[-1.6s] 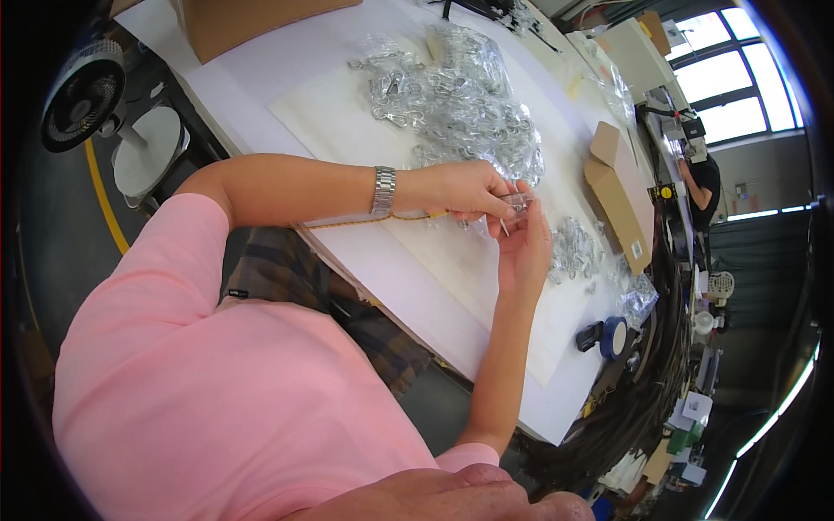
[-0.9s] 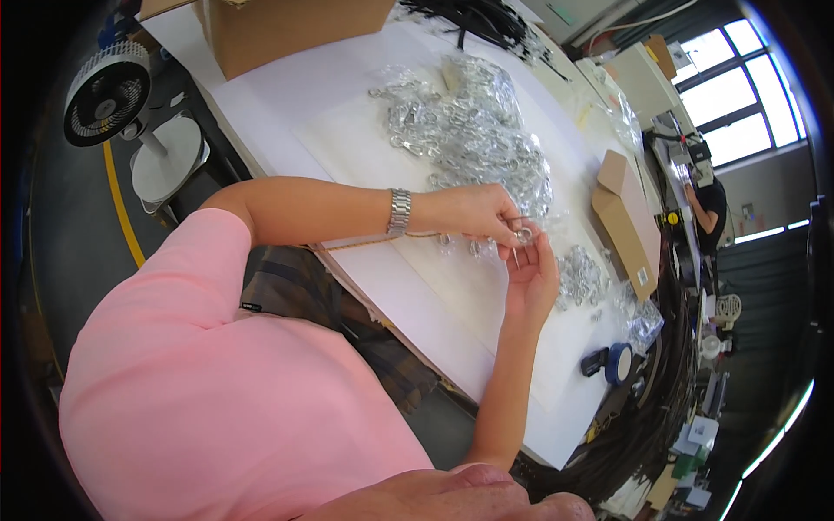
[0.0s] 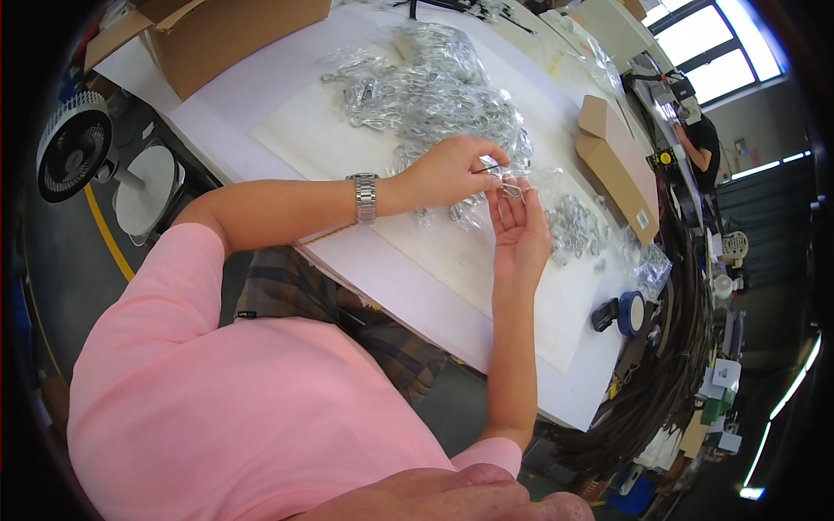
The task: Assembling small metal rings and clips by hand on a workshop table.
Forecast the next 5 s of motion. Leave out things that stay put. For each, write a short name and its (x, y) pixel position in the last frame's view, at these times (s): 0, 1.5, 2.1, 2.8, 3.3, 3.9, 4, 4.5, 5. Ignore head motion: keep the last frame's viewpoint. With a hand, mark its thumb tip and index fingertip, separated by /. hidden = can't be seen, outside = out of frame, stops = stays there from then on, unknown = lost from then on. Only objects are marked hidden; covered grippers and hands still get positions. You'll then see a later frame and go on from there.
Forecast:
small yellow-handled snips on a cord: (483, 169) (477, 130) (484, 183) (485, 168) (486, 170) (484, 151) (483, 156) (479, 134) (507, 166)
silver swivel snap hook: hidden hidden hidden hidden hidden (511, 176) (509, 179) (492, 175) (501, 202)
left hand: (498, 182)/(503, 172) (495, 150)/(510, 158) (491, 190)/(506, 191) (494, 178)/(494, 186) (493, 182)/(490, 193) (502, 161)/(498, 168) (502, 170)/(497, 181) (498, 154)/(493, 159) (513, 189)/(503, 185)
right hand: (537, 191)/(520, 179) (509, 195)/(493, 192) (500, 194)/(489, 192) (509, 193)/(521, 182) (494, 177)/(498, 167) (542, 174)/(522, 170) (539, 176)/(518, 169) (529, 180)/(506, 182) (505, 205)/(494, 208)

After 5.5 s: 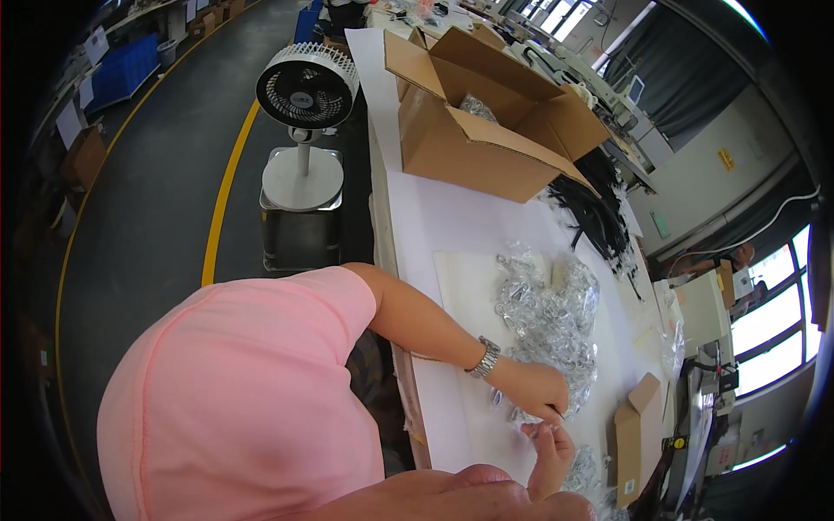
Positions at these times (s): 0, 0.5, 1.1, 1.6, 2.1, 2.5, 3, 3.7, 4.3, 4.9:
small yellow-handled snips on a cord: (553, 408) (552, 415) (569, 396) (560, 410) (558, 408) (560, 411) (559, 385) (549, 401) (556, 398) (567, 393)
silver swivel snap hook: (546, 423) (537, 431) (556, 439) (558, 426) (563, 423) (565, 427) (573, 404) (559, 420) (562, 407) (549, 420)
left hand: (553, 422)/(541, 406) (545, 430)/(537, 421) (568, 415)/(559, 408) (553, 432)/(546, 432) (553, 425)/(541, 424) (557, 430)/(546, 430) (565, 406)/(560, 406) (556, 413)/(562, 412) (564, 413)/(563, 416) (560, 409)/(554, 407)
right hand: (547, 426)/(538, 427) (544, 431)/(533, 435) (569, 426)/(557, 427) (582, 428)/(569, 408) (579, 431)/(570, 414) (577, 435)/(567, 421) (585, 437)/(577, 426) (576, 434)/(571, 420) (570, 417)/(564, 404) (561, 416)/(551, 412)

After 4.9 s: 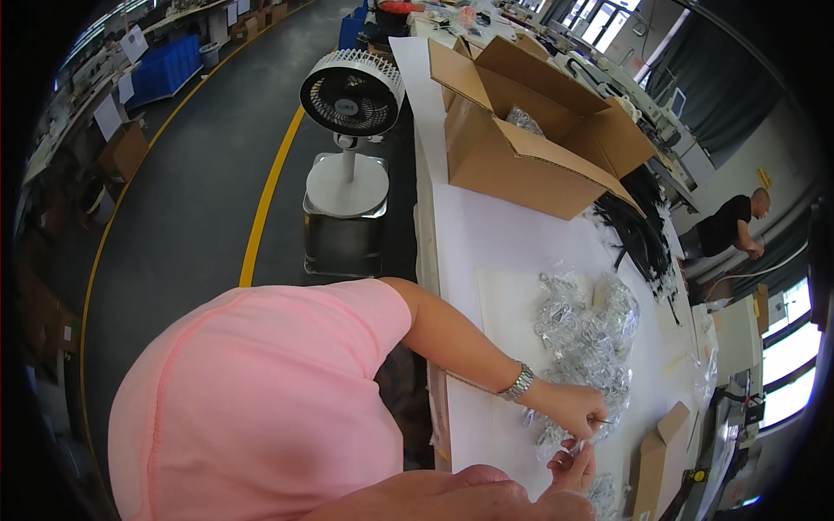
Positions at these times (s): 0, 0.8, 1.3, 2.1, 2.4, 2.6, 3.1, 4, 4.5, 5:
small yellow-handled snips on a cord: (596, 419) (588, 445) (581, 442) (601, 412) (604, 402) (609, 396) (613, 390) (597, 424) (597, 430) (584, 430)
left hand: (587, 436)/(581, 433) (586, 441)/(582, 444) (568, 445)/(573, 444) (597, 418)/(592, 422) (604, 411)/(597, 414) (606, 408)/(601, 412) (609, 400)/(603, 403) (585, 437)/(583, 431) (586, 444)/(587, 438) (582, 448)/(566, 446)
right hand: (587, 442)/(577, 438) (585, 457)/(570, 462) (580, 450)/(572, 447) (567, 437)/(576, 432) (569, 429)/(579, 425) (573, 436)/(583, 433) (579, 442)/(577, 445) (577, 442)/(588, 436) (581, 452)/(581, 447) (589, 453)/(592, 451)

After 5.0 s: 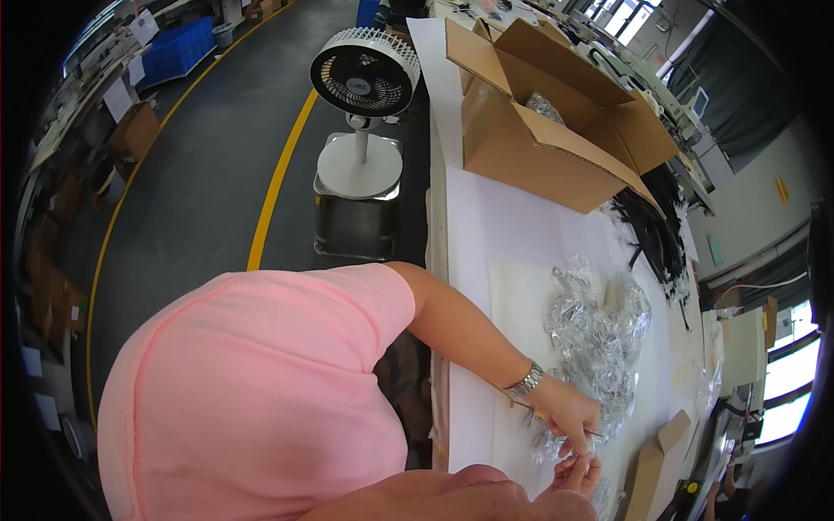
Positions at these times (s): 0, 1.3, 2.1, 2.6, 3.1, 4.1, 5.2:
small yellow-handled snips on a cord: (588, 431) (581, 434) (587, 420) (593, 414) (585, 431) (608, 395) (590, 408)
silver swivel snap hook: hidden (592, 457) (593, 440) (592, 444) (591, 451) (580, 448) hidden
left hand: (584, 450)/(569, 446) (578, 455)/(570, 456) (585, 441)/(583, 440) (594, 435)/(593, 435) (588, 449)/(587, 449) (609, 414)/(607, 422) (588, 420)/(587, 422)
right hand: (590, 454)/(593, 453) (606, 466)/(598, 457) (604, 462)/(598, 447) (602, 462)/(594, 448) (596, 456)/(593, 440) (579, 447)/(565, 446) (605, 479)/(625, 470)

